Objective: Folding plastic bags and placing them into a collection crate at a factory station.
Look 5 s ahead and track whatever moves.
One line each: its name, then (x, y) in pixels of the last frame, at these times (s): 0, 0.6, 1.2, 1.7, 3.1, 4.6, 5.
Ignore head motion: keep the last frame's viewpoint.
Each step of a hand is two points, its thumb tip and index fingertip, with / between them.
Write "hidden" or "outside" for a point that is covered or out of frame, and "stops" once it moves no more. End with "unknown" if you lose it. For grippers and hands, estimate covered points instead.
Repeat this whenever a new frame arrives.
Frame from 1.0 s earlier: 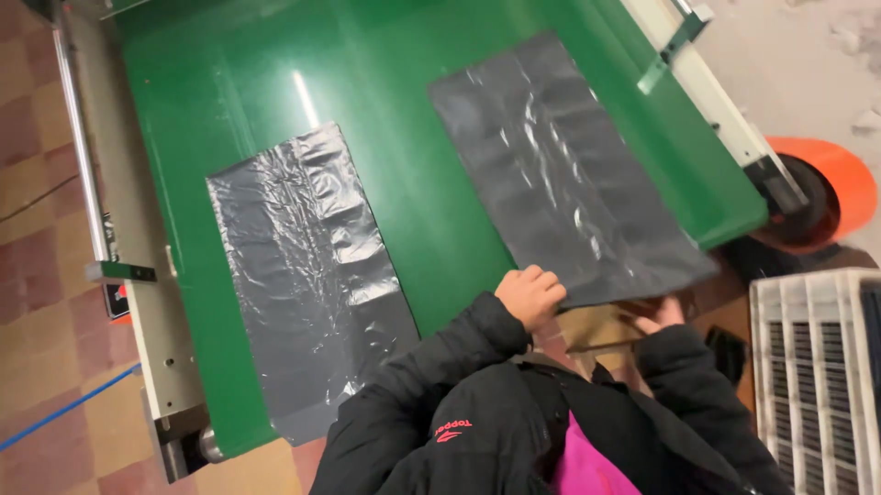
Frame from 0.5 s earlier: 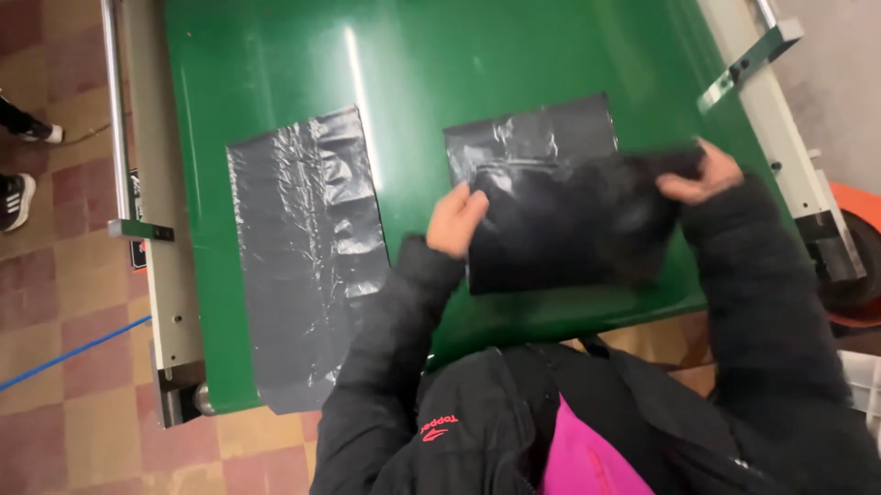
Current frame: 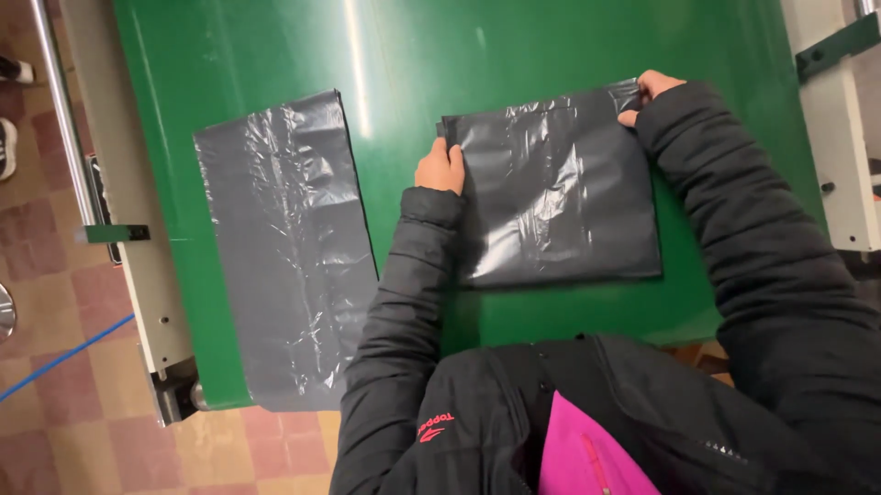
dark gray plastic bag: (553, 190) (556, 202) (549, 241) (578, 241) (554, 269) stops
dark gray plastic bag: (286, 247) (286, 247) (286, 247) (286, 247) (323, 258) (343, 264) (325, 246)
left hand: (457, 145)/(447, 145) (513, 184)/(532, 176) (492, 291)/(473, 260) (530, 214)/(542, 245) (262, 413)/(260, 399) (215, 267)/(254, 251) (324, 307)/(321, 293)
right hand: (619, 117)/(635, 92) (606, 137)/(606, 121) (603, 265)/(598, 253) (587, 279)/(578, 261) (415, 362)/(401, 348) (347, 316)/(333, 314) (310, 239)/(305, 236)

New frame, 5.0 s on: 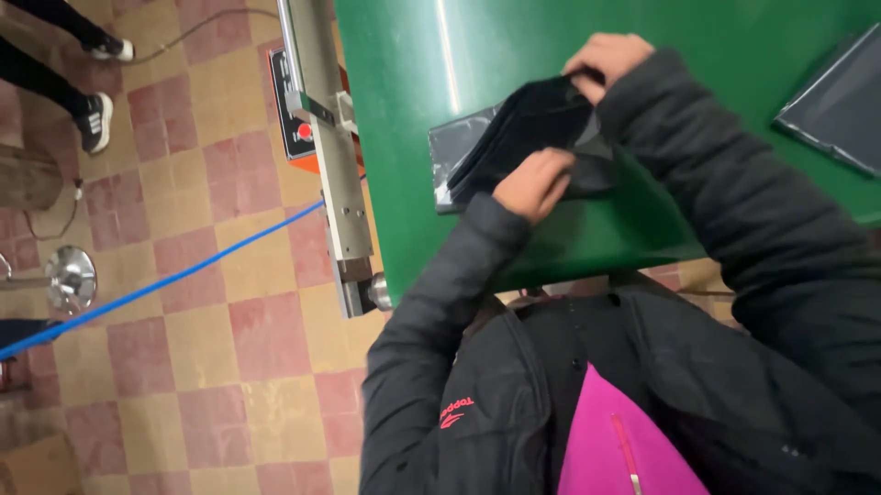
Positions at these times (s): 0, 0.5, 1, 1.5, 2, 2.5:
dark gray plastic bag: (520, 140) (522, 154) (525, 155) (581, 172) (712, 149) (834, 109)
left hand: (558, 175)/(561, 156) (456, 175)/(466, 163) (475, 215)/(471, 206) (531, 149)/(537, 174) (685, 131)/(676, 110) (842, 84)/(819, 57)
right hand: (574, 83)/(573, 76) (598, 168)/(586, 165) (564, 197)/(550, 176) (596, 211)/(588, 196) (743, 162)/(770, 148) outside

